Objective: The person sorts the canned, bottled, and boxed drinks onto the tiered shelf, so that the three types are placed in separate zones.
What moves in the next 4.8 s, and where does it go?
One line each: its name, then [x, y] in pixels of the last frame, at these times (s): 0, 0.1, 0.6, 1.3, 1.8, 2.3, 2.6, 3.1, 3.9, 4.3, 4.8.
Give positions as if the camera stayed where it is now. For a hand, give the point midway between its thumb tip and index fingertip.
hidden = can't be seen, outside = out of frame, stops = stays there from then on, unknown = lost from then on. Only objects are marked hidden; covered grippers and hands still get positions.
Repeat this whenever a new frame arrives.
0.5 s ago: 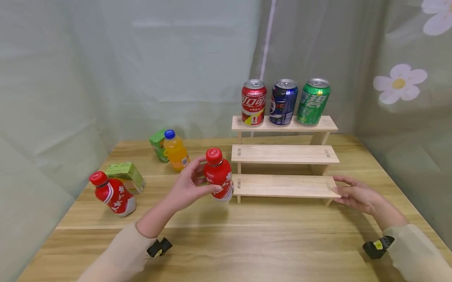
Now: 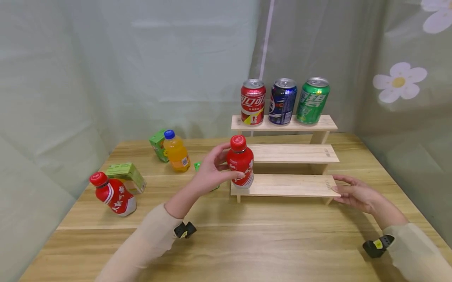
red bottle with white base: [241, 162] [245, 159] [269, 145] [285, 138] [298, 138] [311, 134] [314, 133] [317, 131] stops
left hand: [232, 158] [237, 154] [262, 139] [280, 132] [292, 132] [305, 128] [309, 126] [312, 125] [306, 126] [296, 130] [269, 133]

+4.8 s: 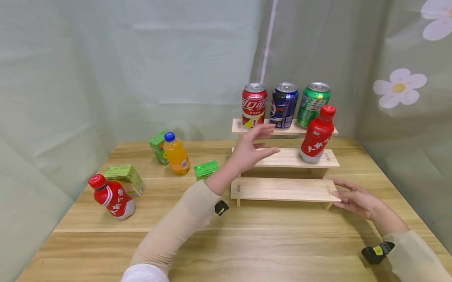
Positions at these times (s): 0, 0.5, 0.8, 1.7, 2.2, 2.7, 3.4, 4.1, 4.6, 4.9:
left hand: [270, 137] [225, 126] [200, 121] [159, 133] [161, 143] [165, 145] [164, 147] [163, 148] [162, 140] [164, 136]

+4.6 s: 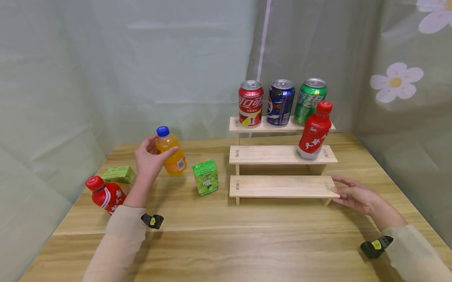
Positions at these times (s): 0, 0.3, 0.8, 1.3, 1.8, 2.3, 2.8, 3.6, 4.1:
orange juice bottle with blue cap: [170, 152] [173, 149] [187, 142] [213, 137] [243, 136] [261, 137] [275, 134] [284, 132] [284, 133]
left hand: [159, 141] [161, 136] [177, 130] [205, 125] [236, 123] [256, 123] [270, 121] [280, 121] [279, 120]

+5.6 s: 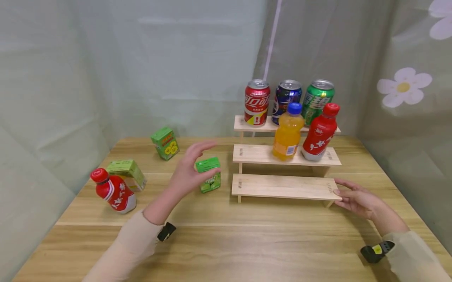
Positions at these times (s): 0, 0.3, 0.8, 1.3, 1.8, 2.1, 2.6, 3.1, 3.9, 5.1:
red bottle with white base and stripes: [114, 191] [114, 191] [114, 191] [114, 191] [114, 191] [114, 191] [113, 192] [118, 192] [143, 194] [159, 165]
left hand: [211, 157] [187, 160] [152, 163] [121, 163] [97, 173] [93, 179] [100, 185] [104, 187] [129, 188] [148, 162]

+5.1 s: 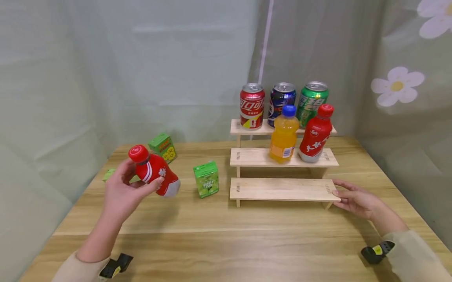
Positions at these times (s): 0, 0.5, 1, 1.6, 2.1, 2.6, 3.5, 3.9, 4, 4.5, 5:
red bottle with white base and stripes: [155, 171] [180, 153] [206, 141] [233, 137] [243, 136] [250, 134] stops
left hand: [144, 168] [170, 148] [197, 136] [223, 131] [235, 129] [243, 126] [230, 131] [216, 142] [212, 146] [197, 165] [193, 174]

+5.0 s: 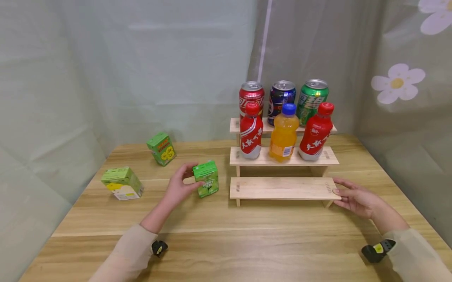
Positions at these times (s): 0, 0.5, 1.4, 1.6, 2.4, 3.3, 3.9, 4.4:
green drink carton with white lettering: [206, 179] [206, 180] [204, 188] [212, 189] [256, 184] [301, 178] [318, 177] [322, 176]
left hand: [192, 174] [192, 175] [190, 184] [197, 185] [241, 177] [289, 169] [308, 169] [314, 168]

